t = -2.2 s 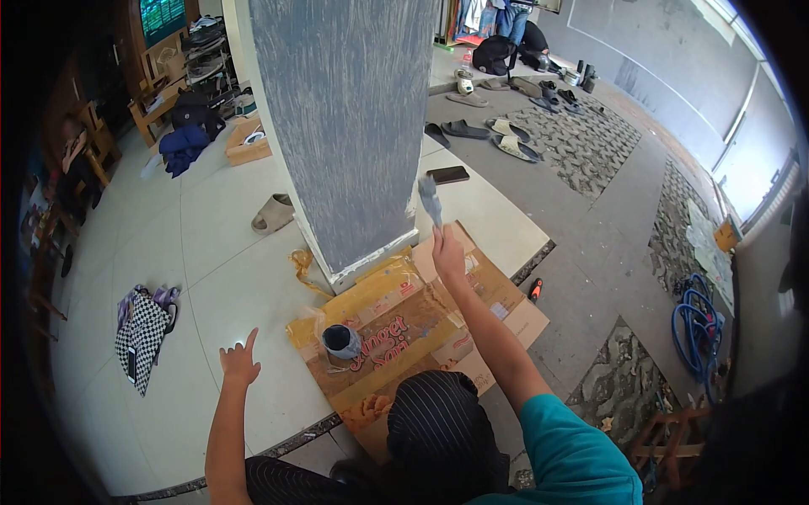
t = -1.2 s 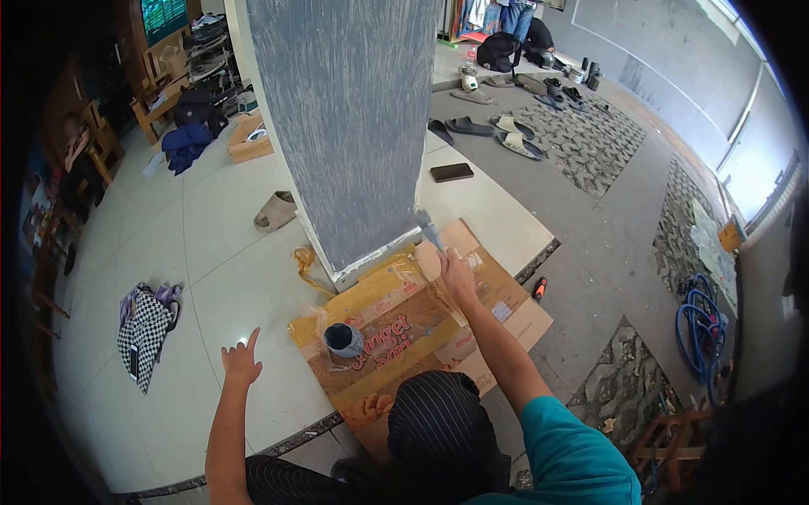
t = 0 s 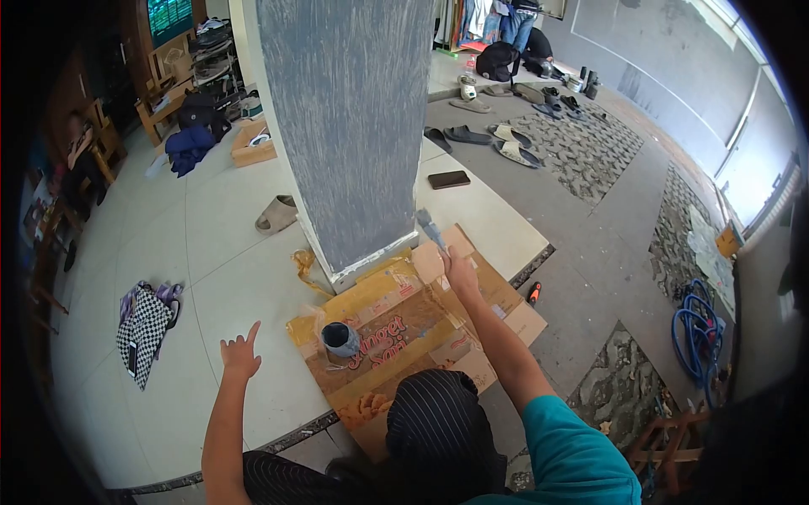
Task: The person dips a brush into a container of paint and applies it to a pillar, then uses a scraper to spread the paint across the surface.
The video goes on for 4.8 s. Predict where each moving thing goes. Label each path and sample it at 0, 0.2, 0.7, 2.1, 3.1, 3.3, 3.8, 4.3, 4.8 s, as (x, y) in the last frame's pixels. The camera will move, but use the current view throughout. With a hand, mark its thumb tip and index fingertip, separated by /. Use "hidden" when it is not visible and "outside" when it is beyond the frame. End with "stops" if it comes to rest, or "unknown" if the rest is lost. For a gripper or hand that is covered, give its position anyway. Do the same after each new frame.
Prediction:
paintbrush with red-tipped handle: (435, 237) (425, 222) (431, 238) (429, 201) (429, 170) (430, 194) (427, 214) (429, 216) (431, 221)
right hand: (440, 253)/(449, 256) (429, 240)/(438, 243) (438, 252)/(448, 255) (430, 219)/(436, 226) (430, 190)/(437, 198) (433, 212)/(440, 220) (432, 230)/(441, 235) (434, 231)/(442, 235) (434, 238)/(441, 241)

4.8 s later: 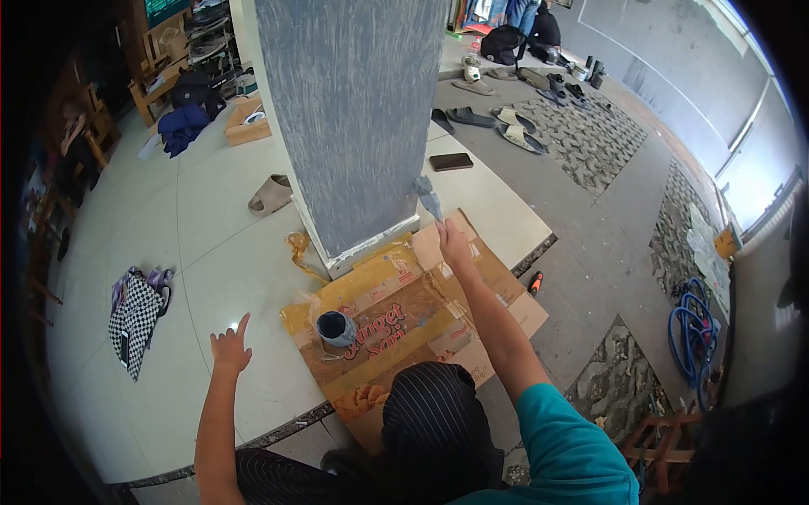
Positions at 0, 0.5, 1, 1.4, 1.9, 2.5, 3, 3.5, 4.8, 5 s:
paintbrush with red-tipped handle: (434, 206) (437, 207) (433, 207) (429, 220) (414, 224) (429, 258) (388, 248) (360, 253) (317, 239) (317, 237)
small gray paint cup: (336, 328) (336, 328) (336, 328) (336, 328) (336, 328) (336, 328) (336, 328) (342, 320) (316, 302) (319, 302)
left hand: (248, 353)/(243, 313) (249, 356)/(244, 316) (250, 356)/(246, 316) (250, 355)/(246, 316) (250, 354)/(245, 315) (254, 339)/(254, 299) (325, 359)/(310, 306) (354, 345)/(328, 318) (332, 327)/(304, 296) (335, 327)/(307, 295)
right hand: (437, 224)/(444, 226) (438, 226)/(442, 235) (435, 225)/(437, 235) (429, 239)/(427, 250) (419, 236)/(424, 245) (432, 275)/(432, 279) (402, 250)/(411, 238) (341, 232)/(364, 226) (308, 194)/(314, 193) (306, 195)/(314, 187)

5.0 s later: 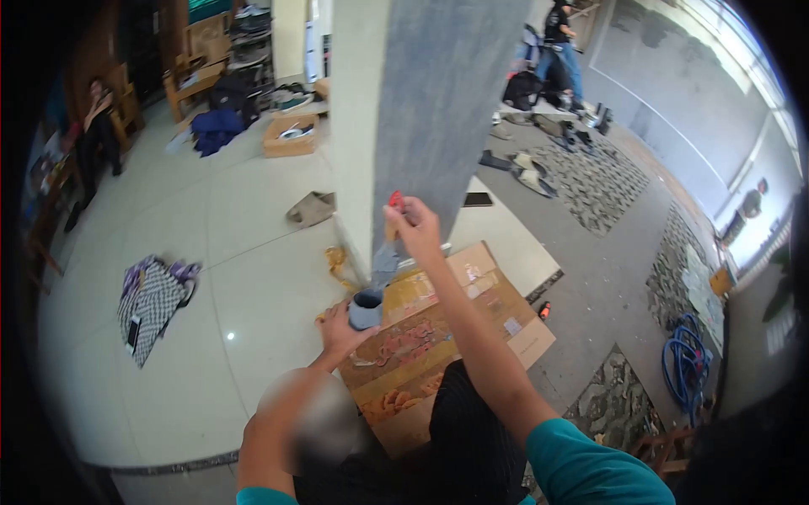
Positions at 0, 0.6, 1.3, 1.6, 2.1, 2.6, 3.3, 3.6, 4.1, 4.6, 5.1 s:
paintbrush with red-tipped handle: (388, 246) (391, 226) outside hidden hidden hidden hidden (713, 22) hidden hidden hidden
small gray paint cup: (365, 308) (361, 308) outside outside hidden hidden outside outside outside outside hidden
left hand: (378, 331)/(353, 302) (373, 330)/(346, 302) (664, 23)/outside outside unknown
right hand: (385, 210)/(389, 204) (374, 214)/(389, 203) (706, 16)/(701, 30) unknown

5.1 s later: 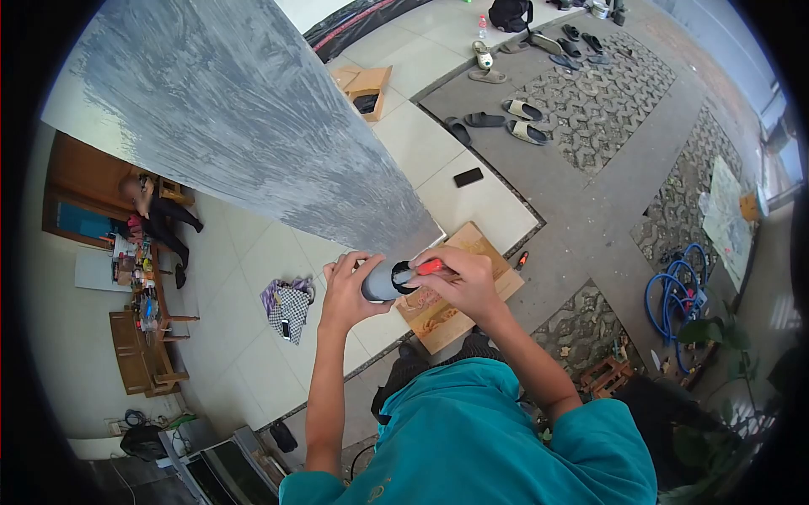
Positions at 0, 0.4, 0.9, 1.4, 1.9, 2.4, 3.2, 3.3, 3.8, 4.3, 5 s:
paintbrush with red-tipped handle: (412, 274) (404, 282) (409, 288) (413, 286) (432, 260) (440, 261) (367, 283) (354, 276) (87, 120) (76, 147) (77, 164)
small gray paint cup: (388, 280) (375, 283) (374, 286) (377, 284) (374, 278) (376, 281) (345, 276) (338, 276) (329, 290) (328, 310) (316, 318)
left hand: (387, 303)/(382, 261) (374, 309)/(373, 263) (373, 312)/(376, 265) (375, 311)/(382, 264) (379, 303)/(371, 259) (391, 300)/(369, 260) (364, 296)/(331, 268) (355, 295)/(323, 268) (340, 313)/(314, 278) (337, 335)/(319, 298) (326, 341)/(311, 309)
right hand: (413, 280)/(421, 262) (403, 295)/(408, 277) (405, 300)/(407, 280) (411, 300)/(413, 280) (442, 246)/(449, 238) (473, 239)/(468, 249) (377, 295)/(376, 297) (359, 287)/(358, 286) (90, 148)/(108, 116) (83, 180)/(95, 149) (87, 188)/(85, 163)

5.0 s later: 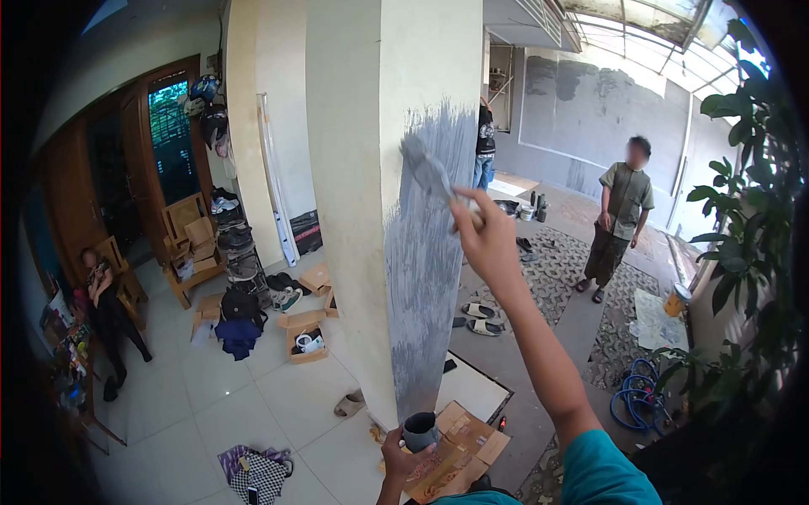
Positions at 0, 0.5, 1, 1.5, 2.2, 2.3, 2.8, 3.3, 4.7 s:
paintbrush with red-tipped handle: (441, 187) (435, 248) (418, 256) (415, 233) (415, 241) (418, 213) (444, 239) (435, 238) (419, 198)
small gray paint cup: (420, 431) (414, 436) (417, 440) (416, 443) (412, 446) (410, 447) (430, 436) (452, 419) (420, 434)
left hand: (435, 447)/(410, 427) (430, 450)/(406, 433) (432, 458)/(406, 439) (431, 457)/(405, 437) (426, 460)/(399, 439) (426, 459)/(399, 439) (444, 444)/(417, 431) (467, 426)/(439, 418) (435, 446)/(408, 429)
right hand: (454, 209)/(454, 195) (453, 266)/(456, 259) (432, 277)/(436, 270) (425, 260)/(428, 249) (428, 275)/(430, 259) (432, 253)/(435, 237) (443, 247)/(442, 225) (450, 257)/(444, 237) (434, 224)/(430, 213)

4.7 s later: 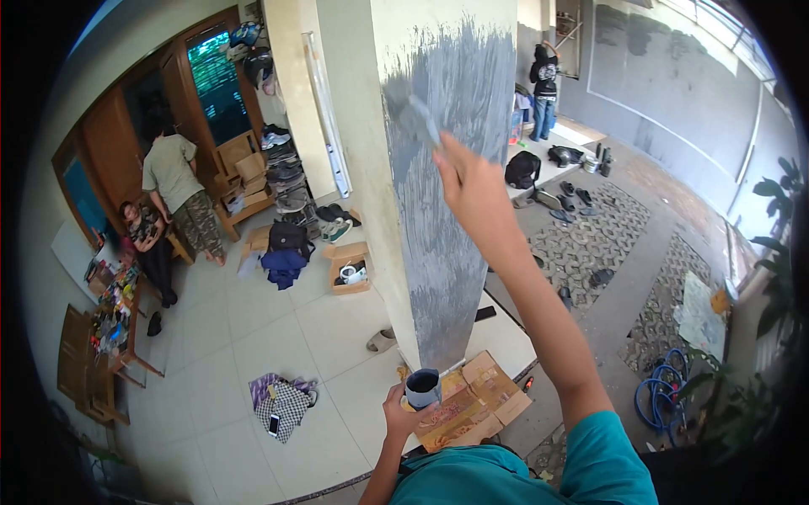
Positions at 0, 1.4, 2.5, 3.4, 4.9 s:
paintbrush with red-tipped handle: (426, 126) (430, 111) (434, 88) (472, 96) hidden
small gray paint cup: (423, 389) (412, 406) (409, 407) (439, 384) (469, 337)
left hand: (436, 404)/(413, 381) (424, 424)/(404, 398) (420, 424)/(399, 401) (454, 398)/(426, 376) (484, 354)/(461, 329)
right hand: (441, 158)/(442, 145) (449, 141)/(463, 145) (445, 112)/(457, 133) (488, 119)/(484, 111) (494, 192)/(491, 179)

